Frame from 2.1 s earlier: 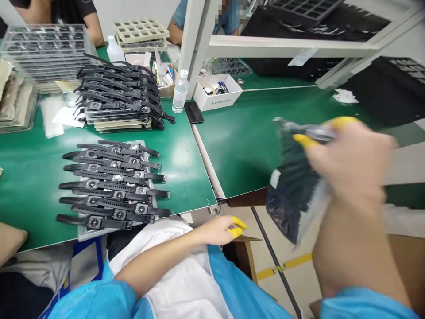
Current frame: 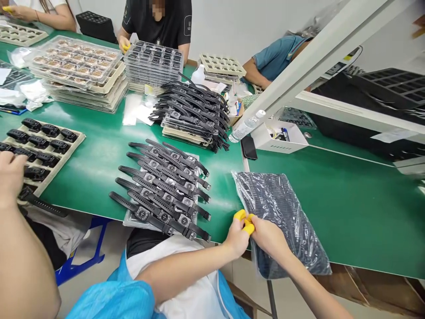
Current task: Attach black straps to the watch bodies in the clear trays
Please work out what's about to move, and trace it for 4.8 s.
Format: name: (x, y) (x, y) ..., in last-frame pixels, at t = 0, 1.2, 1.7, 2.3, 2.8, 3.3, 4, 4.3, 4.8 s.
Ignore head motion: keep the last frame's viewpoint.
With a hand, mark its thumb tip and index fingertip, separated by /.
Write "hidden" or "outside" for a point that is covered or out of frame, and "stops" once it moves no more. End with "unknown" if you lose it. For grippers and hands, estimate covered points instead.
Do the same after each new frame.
clear plastic bag of black straps: (282, 222) (281, 212) (282, 215) (281, 210) (294, 211) (292, 217) (278, 220) (276, 214) (277, 215)
bunch of black straps: hidden hidden hidden hidden (272, 197) (264, 201) (256, 206) (253, 204) (252, 201)
left hand: (257, 225)/(249, 213) (261, 217)/(258, 218) (260, 221)/(257, 220) (256, 228)/(252, 223) (253, 218)/(251, 207) (257, 242)/(266, 232) (243, 235)/(248, 234) (248, 247)/(251, 245) (250, 246)/(251, 240)

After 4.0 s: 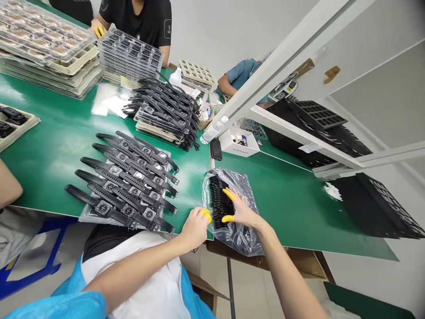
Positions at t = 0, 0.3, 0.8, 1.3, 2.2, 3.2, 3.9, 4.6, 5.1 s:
clear plastic bag of black straps: (234, 211) (232, 206) (233, 207) (234, 207) (245, 211) stops
bunch of black straps: (218, 200) (215, 198) (215, 195) (215, 195) (203, 185) (203, 183) (201, 181) stops
clear tray of strapped watches: (127, 183) (127, 183) (127, 183) (127, 183) (127, 183) (127, 183) (139, 182) (172, 84) (174, 101)
left hand: (204, 226)/(208, 225) (208, 236)/(210, 234) (209, 235)/(211, 229) (209, 236)/(209, 231) (168, 275)/(172, 273) (86, 208)/(80, 212) (104, 201)/(107, 188) (135, 83)/(144, 78) (161, 95)/(165, 89)
right hand: (219, 215)/(222, 189) (212, 204)/(216, 182) (209, 205)/(215, 180) (209, 203)/(213, 184) (192, 188)/(196, 171) (191, 184)/(196, 168) stops

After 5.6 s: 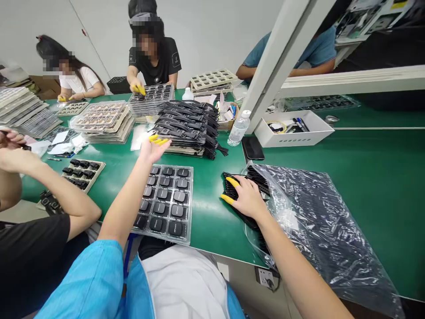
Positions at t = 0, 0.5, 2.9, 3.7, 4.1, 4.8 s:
clear tray of strapped watches: (186, 121) (186, 121) (234, 148) (274, 190) outside outside
left hand: (158, 137)/(161, 133) (175, 182)/(175, 175) (174, 163)/(183, 157) (221, 196)/(223, 194) (215, 234)/(228, 228) (192, 245)/(203, 235)

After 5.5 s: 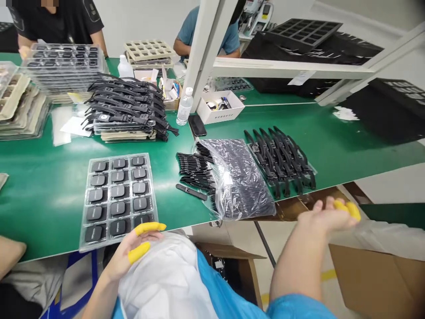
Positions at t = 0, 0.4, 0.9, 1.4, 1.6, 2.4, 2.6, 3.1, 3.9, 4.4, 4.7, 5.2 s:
black watch strap: (191, 191) (191, 193) (192, 195) (157, 178) (158, 179) (161, 180) (163, 180) (162, 176) (159, 183) (157, 183) (157, 182) (156, 175)
black square watch body: (138, 160) (138, 160) (139, 163) (140, 166) (151, 168) (155, 172) (155, 174) (150, 170) stops
left hand: (148, 241)/(158, 226) (133, 222)/(137, 206) (138, 165)/(143, 166) (143, 166)/(143, 160) (150, 172)/(157, 164) (153, 177)/(161, 165) (153, 178)/(160, 171) (154, 172)/(153, 167) (150, 179)/(162, 166) (151, 175)/(161, 165) (154, 176)/(162, 167) (152, 176)/(156, 159)

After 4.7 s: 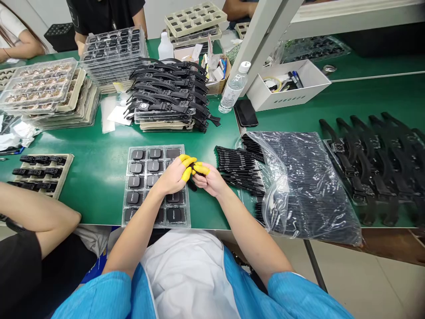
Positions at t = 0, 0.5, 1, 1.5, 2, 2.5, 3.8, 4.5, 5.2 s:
black watch strap: (193, 176) (192, 170) (175, 155) (169, 151) stops
black square watch body: (192, 167) (189, 164) (172, 151) stops
black watch strap: hidden hidden hidden hidden (221, 148) (187, 174) (186, 171) (187, 173) (187, 168)
black square watch body: (155, 153) (155, 153) (154, 153) (154, 152) (153, 152) (178, 166) (176, 165) (182, 167) (183, 165)
left hand: (189, 170)/(198, 161) (187, 169)/(192, 152) (156, 147)/(161, 146) (153, 154)/(152, 153) (154, 152)/(153, 152) (173, 169)/(187, 159) (180, 168)/(179, 161) (177, 170)/(188, 157) (180, 168)/(189, 157)
right hand: (193, 165)/(197, 172) (191, 166)/(194, 169) (189, 157)/(187, 156) (218, 147)/(222, 144) (220, 146)/(219, 146) (177, 171)/(178, 175) (183, 163)/(182, 169) (180, 169)/(182, 172) (184, 165)/(187, 169)

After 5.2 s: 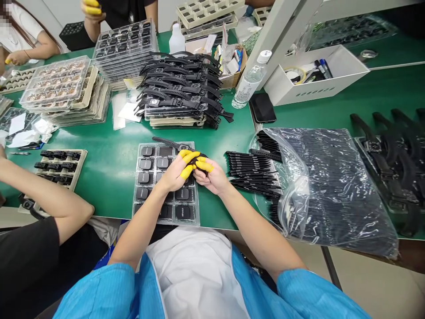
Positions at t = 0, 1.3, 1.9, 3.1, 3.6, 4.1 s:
black watch strap: (198, 165) (195, 167) (182, 161) (165, 150) stops
black square watch body: (193, 162) (193, 163) (176, 160) (164, 150) stops
black watch strap: hidden hidden hidden (232, 153) (217, 154) (196, 173)
black square watch body: (148, 151) (148, 151) hidden hidden (146, 152) (187, 162)
left hand: (190, 165)/(200, 154) (192, 167)/(199, 157) (166, 159)/(170, 159) (156, 145)/(157, 144) (148, 154)/(147, 154) (188, 163)/(195, 154)
right hand: (195, 162)/(198, 166) (193, 162)/(197, 167) (198, 168)/(199, 174) (229, 153)/(231, 151) (212, 153)/(214, 151) (192, 169)/(192, 171)

